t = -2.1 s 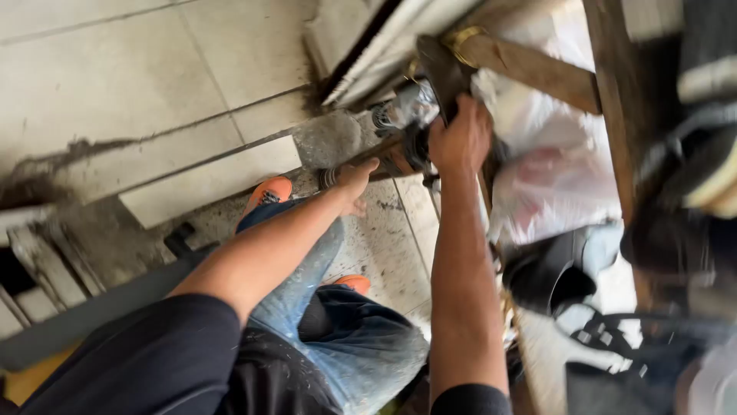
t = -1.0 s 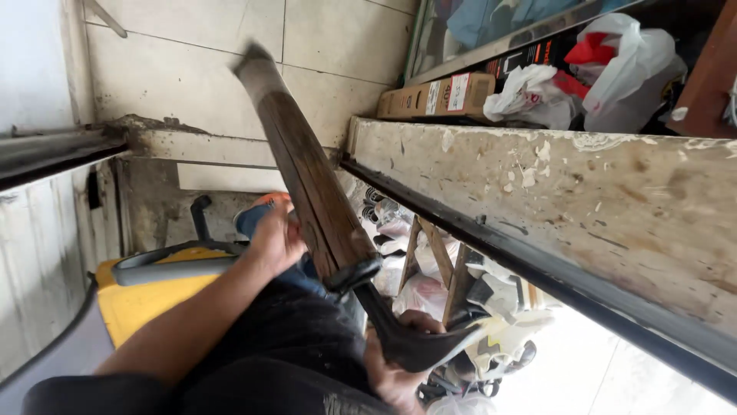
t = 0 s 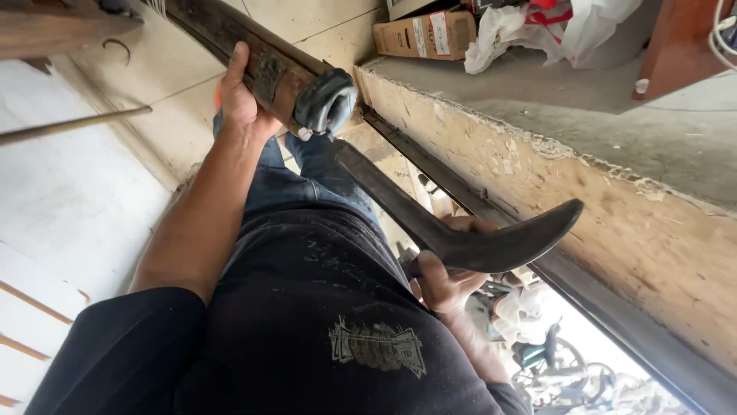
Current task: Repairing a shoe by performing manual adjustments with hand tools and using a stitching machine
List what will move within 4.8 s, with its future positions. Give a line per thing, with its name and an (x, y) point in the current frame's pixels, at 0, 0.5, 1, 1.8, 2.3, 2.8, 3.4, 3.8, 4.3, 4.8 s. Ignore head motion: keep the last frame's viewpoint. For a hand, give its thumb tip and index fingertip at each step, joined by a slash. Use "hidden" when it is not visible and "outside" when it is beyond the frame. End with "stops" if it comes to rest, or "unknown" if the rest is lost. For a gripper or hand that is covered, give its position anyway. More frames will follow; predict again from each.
wooden post with metal socket: (256, 60) outside outside (409, 129) (484, 55) (484, 32) (486, 36) (446, 58) (476, 50) (489, 44)
iron cobbler's shoe last: (461, 244) (335, 152) (294, 203) (283, 262) (314, 145) (379, 68) (391, 60) (358, 72) (391, 64) (404, 57)
left hand: (243, 45)/(265, 44) outside (275, 0)/outside (394, 177)/(387, 174) (475, 91)/(449, 52) (521, 47)/(511, 24) (524, 46)/(503, 40) (475, 66)/(449, 56) (478, 65)/(459, 56) (524, 56)/(514, 43)
right hand: (429, 253)/(481, 218) (309, 152)/(345, 144) (319, 225)/(380, 211) (306, 283)/(321, 282) (325, 168)/(337, 180) (380, 84)/(378, 98) (398, 71)/(396, 73) (366, 80)/(362, 80) (397, 75)/(393, 74) (412, 70)/(410, 69)

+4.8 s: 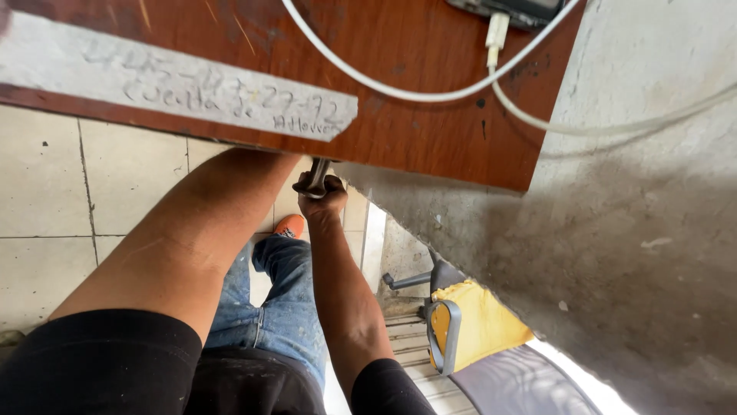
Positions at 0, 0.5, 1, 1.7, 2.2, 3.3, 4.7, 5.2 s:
wooden post with metal socket: (332, 169) (328, 170) (316, 159) (318, 188) (314, 189) (308, 120) (304, 123) (317, 106)
iron cobbler's shoe last: (314, 183) (302, 290) (297, 270) (303, 251) (302, 252) (297, 266) (304, 250) (315, 223)
left hand: (369, 111)/(349, 109) (345, 218)/(299, 163) (345, 192)/(304, 166) (350, 159)/(332, 163) (339, 155)/(332, 152) (347, 193)/(317, 161) (347, 168)/(338, 163) (301, 170)/(304, 140)
right hand: (330, 178)/(328, 182) (317, 277)/(315, 278) (312, 276)/(302, 269) (314, 249)/(303, 245) (314, 248)/(302, 246) (289, 264)/(299, 275) (299, 248)/(311, 255) (306, 220)/(325, 226)

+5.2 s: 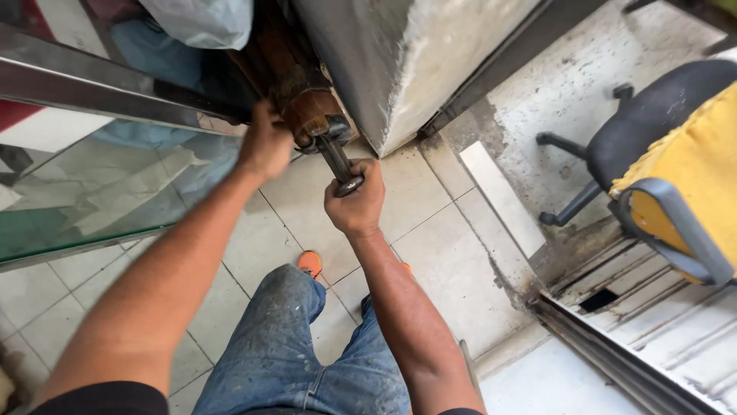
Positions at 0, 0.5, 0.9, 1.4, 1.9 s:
wooden post with metal socket: (290, 83) (298, 73) (299, 75) (321, 99) (321, 99)
iron cobbler's shoe last: (344, 176) (323, 144) (329, 143) (329, 158) (329, 158)
left hand: (289, 134)/(277, 109) (276, 159)/(279, 132) (267, 176)/(278, 137) (182, 386)/(185, 354) (225, 255)/(227, 227)
right hand: (339, 182)/(357, 172) (318, 144)/(338, 144) (320, 133)/(340, 126) (321, 200)/(378, 153) (308, 188)/(340, 143)

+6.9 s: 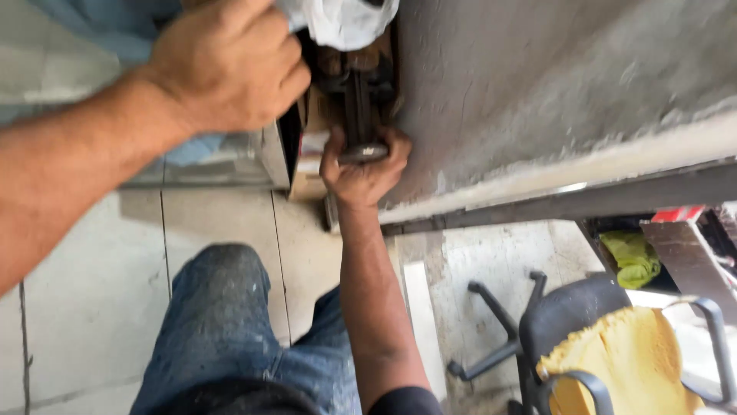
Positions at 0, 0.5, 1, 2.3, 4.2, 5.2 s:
wooden post with metal socket: (350, 63) (358, 86) (358, 86) (358, 86) (358, 86) hidden
right hand: (337, 133)/(387, 133) (323, 219)/(406, 202) (399, 380)/(369, 342) outside unknown

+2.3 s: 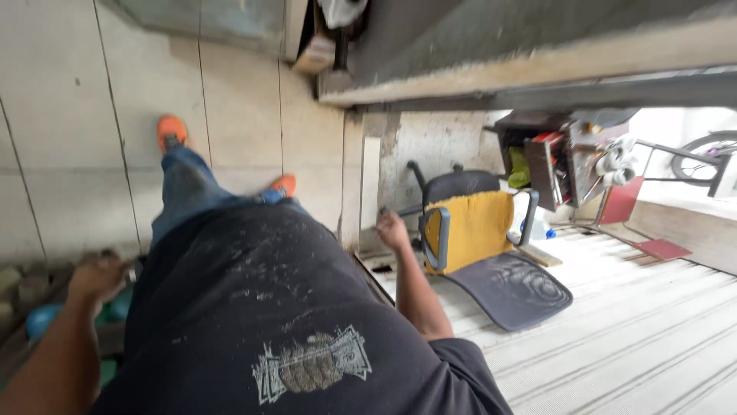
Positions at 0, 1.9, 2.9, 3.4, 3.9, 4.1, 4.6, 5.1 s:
left hand: (134, 262)/(122, 269) outside unknown
right hand: (373, 226)/(378, 221) (112, 258)/(148, 208) (141, 201)/(171, 165) outside outside outside unknown

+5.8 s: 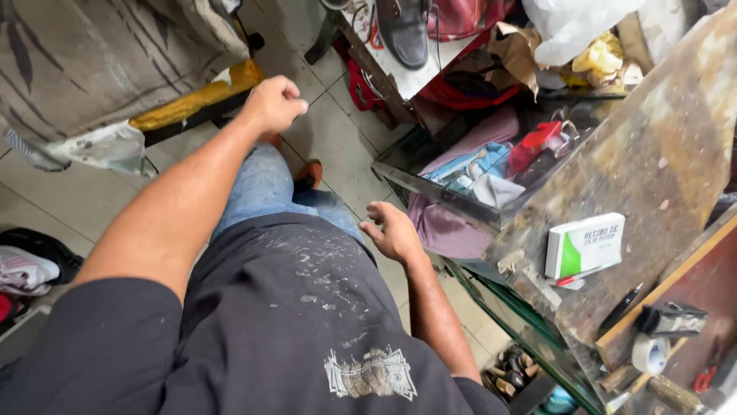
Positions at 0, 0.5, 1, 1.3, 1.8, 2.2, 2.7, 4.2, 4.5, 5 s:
dark leather shoe with brown flaps: (336, 5) outside outside outside outside outside outside outside outside outside
left hand: (300, 104)/(293, 98) outside outside outside outside outside outside outside outside outside
right hand: (361, 223)/(368, 206) (351, 154)/(362, 147) outside outside outside outside outside (362, 17)/(385, 5) (354, 15)/(382, 15) (364, 71)/(382, 55)

